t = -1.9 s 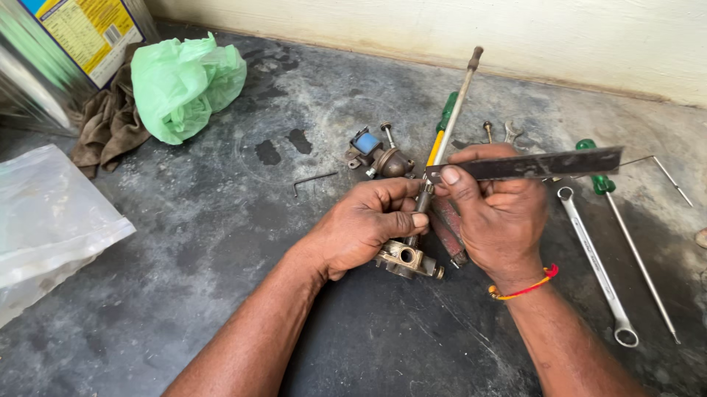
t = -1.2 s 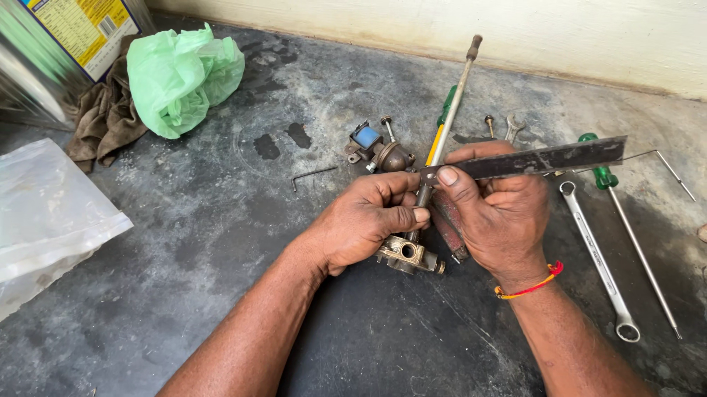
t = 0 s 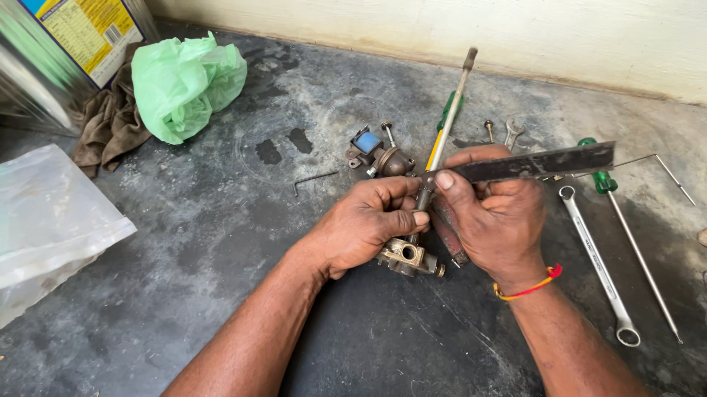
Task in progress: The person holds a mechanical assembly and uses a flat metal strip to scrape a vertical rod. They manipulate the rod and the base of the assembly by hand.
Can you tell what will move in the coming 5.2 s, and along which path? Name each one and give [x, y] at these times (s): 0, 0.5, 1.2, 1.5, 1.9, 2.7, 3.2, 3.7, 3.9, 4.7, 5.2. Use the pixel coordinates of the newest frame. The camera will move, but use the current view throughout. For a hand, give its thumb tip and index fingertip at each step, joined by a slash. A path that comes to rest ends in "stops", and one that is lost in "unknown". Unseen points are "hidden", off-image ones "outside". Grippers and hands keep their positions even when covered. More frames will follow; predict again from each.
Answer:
flat dark metal strip (saw blade): [521, 167] [515, 163] [530, 168] [558, 166] [552, 164] [542, 171] [520, 188] [532, 180] [529, 174] [494, 168] [503, 154]
left hand: [429, 218]/[433, 209] [428, 216]/[429, 212] [427, 217]/[429, 204] [426, 220]/[435, 196] [428, 218]/[434, 203] [421, 213]/[435, 202] [418, 209]/[434, 204] [417, 210]/[438, 200] [415, 226]/[438, 201] [399, 230]/[432, 199] [404, 231]/[435, 207]
right hand: [443, 174]/[452, 166] [440, 172]/[448, 165] [448, 171]/[455, 162] [464, 166]/[475, 158] [467, 167]/[476, 164] [454, 165]/[466, 159] [441, 187]/[444, 180] [456, 186]/[459, 172] [449, 186]/[451, 179] [421, 186]/[418, 193] [431, 177]/[428, 183]

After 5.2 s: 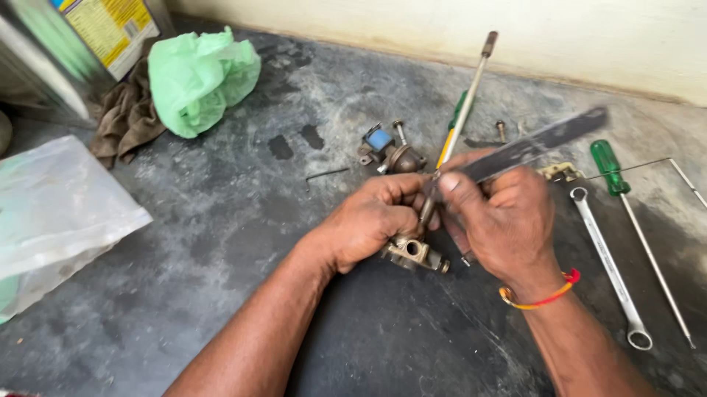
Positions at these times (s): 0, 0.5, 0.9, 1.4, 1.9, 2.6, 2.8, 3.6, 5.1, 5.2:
flat dark metal strip (saw blade): [518, 153] [533, 144] [525, 172] [544, 154] [540, 156] [516, 174] [527, 165] [480, 168] [504, 174] [495, 172]
left hand: [415, 228]/[446, 205] [413, 235]/[447, 206] [414, 232]/[448, 204] [429, 221]/[448, 201] [425, 220]/[444, 208] [411, 211]/[451, 192] [410, 217]/[445, 202] [419, 210]/[447, 202] [434, 227]/[443, 202] [429, 230]/[445, 201]
right hand: [445, 174]/[441, 181] [461, 175]/[453, 175] [462, 194]/[460, 186] [476, 175]/[471, 168] [470, 184]/[460, 181] [446, 196]/[439, 197] [464, 192]/[454, 193] [468, 200]/[509, 136] [510, 161]/[531, 160] [479, 176]/[501, 164]

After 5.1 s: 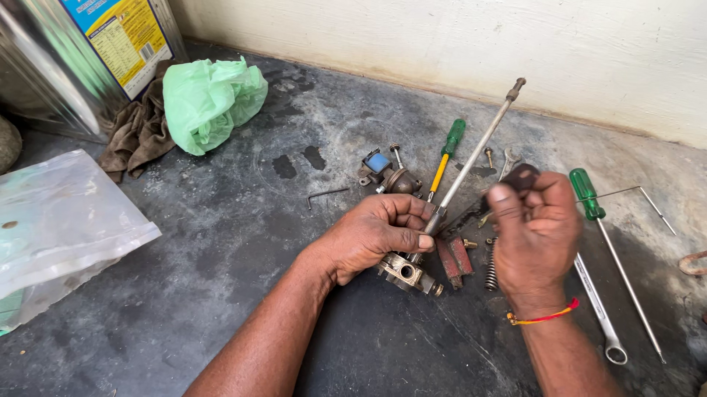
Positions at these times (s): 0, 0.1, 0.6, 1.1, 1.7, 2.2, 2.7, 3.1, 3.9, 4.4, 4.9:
flat dark metal strip (saw blade): [492, 198] [484, 197] [524, 188] [522, 190] [521, 177] [512, 183] [522, 176] [502, 184] stops
left hand: [429, 246]/[437, 223] [424, 248]/[438, 222] [422, 243]/[442, 220] [422, 247]/[442, 220] [417, 251]/[441, 217] stops
right hand: [497, 187]/[515, 188] [469, 200]/[489, 190] [486, 207]/[499, 191] [472, 205]/[486, 196] [472, 200]/[495, 186] [467, 208]/[482, 193] [474, 195]/[494, 182] [458, 203]/[470, 186] [456, 201]/[470, 185] [458, 209]/[473, 193] [461, 202]/[475, 187]

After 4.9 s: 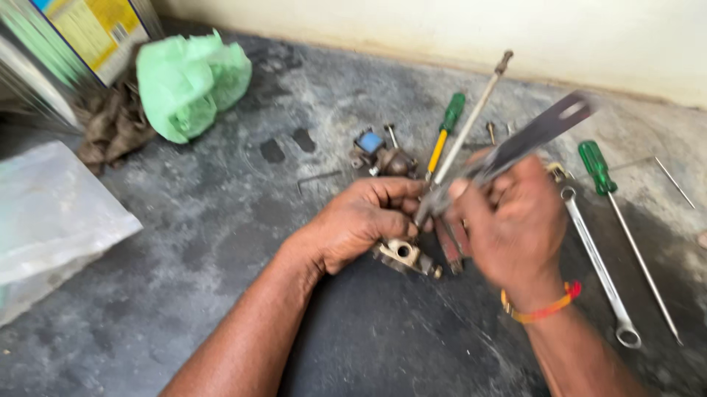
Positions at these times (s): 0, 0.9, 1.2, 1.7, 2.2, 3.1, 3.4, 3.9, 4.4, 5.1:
flat dark metal strip (saw blade): [506, 156] [506, 144] [517, 138] [514, 142] [518, 141] [495, 165] [515, 153] [516, 155] [519, 151] [512, 160]
right hand: [458, 180]/[474, 163] [464, 181]/[475, 161] [466, 172]/[482, 154] [464, 177]/[476, 160] [465, 174]/[480, 153] [449, 195]/[462, 178] [463, 191]/[478, 174] [467, 190]/[484, 174] [471, 185]/[488, 177] [462, 194]/[477, 178]

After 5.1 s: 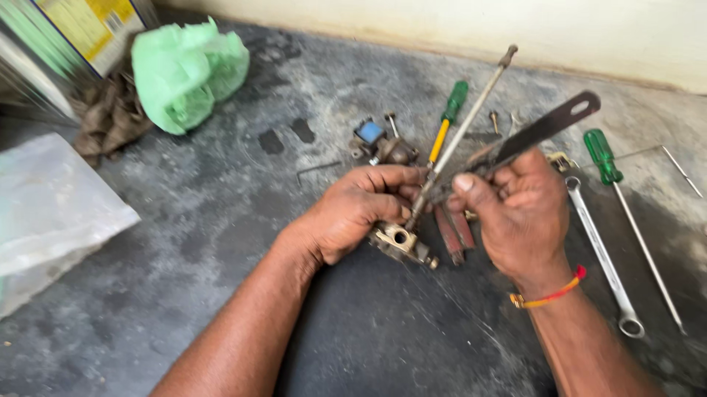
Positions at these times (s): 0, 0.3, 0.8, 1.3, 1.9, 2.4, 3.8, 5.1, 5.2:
flat dark metal strip (saw blade): [514, 147] [501, 153] [512, 152] [500, 159] [511, 136] [514, 143] [509, 146] [524, 141] [526, 143]
left hand: [402, 218]/[429, 184] [401, 215]/[427, 179] [397, 219]/[428, 174] [400, 216]/[434, 176] [396, 207]/[428, 176] [411, 191]/[429, 179] [406, 186]/[419, 178] [408, 182]/[420, 178] [408, 193]/[419, 179]
right hand: [463, 183]/[477, 166] [457, 185]/[470, 173] [462, 180]/[477, 167] [446, 183]/[460, 168] [460, 173]/[481, 163] [459, 174]/[476, 162] [455, 177]/[469, 170] [466, 165]/[490, 153] [463, 166]/[485, 156]

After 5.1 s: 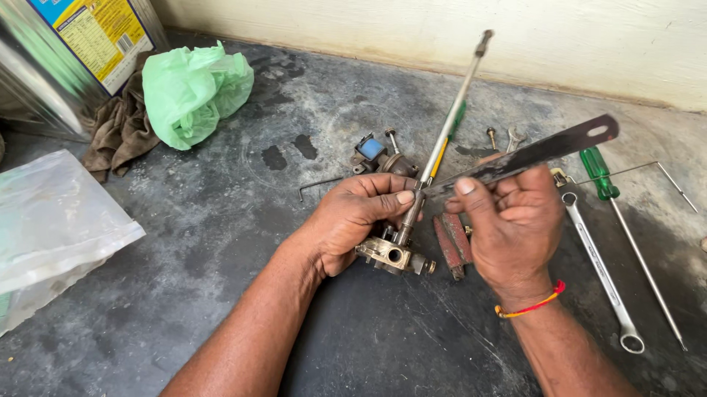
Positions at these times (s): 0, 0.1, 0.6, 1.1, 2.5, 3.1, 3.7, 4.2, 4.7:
flat dark metal strip (saw blade): [521, 160] [524, 162] [514, 150] [496, 151] [465, 269] [466, 263] [462, 269] [472, 265] [472, 267]
left hand: [410, 198]/[421, 194] [409, 209]/[420, 194] [420, 220]/[429, 196] [417, 220]/[425, 197] [416, 223]/[423, 192] [415, 223]/[421, 191] [415, 218]/[418, 187] [407, 219]/[419, 191] [407, 216]/[414, 186]
right hand: [466, 182]/[489, 171] [463, 183]/[484, 173] [450, 185]/[478, 162] [439, 194]/[462, 168] [436, 226]/[442, 228] [438, 231]/[438, 231] [432, 222]/[439, 224] [435, 230]/[445, 233] [439, 233]/[448, 232]

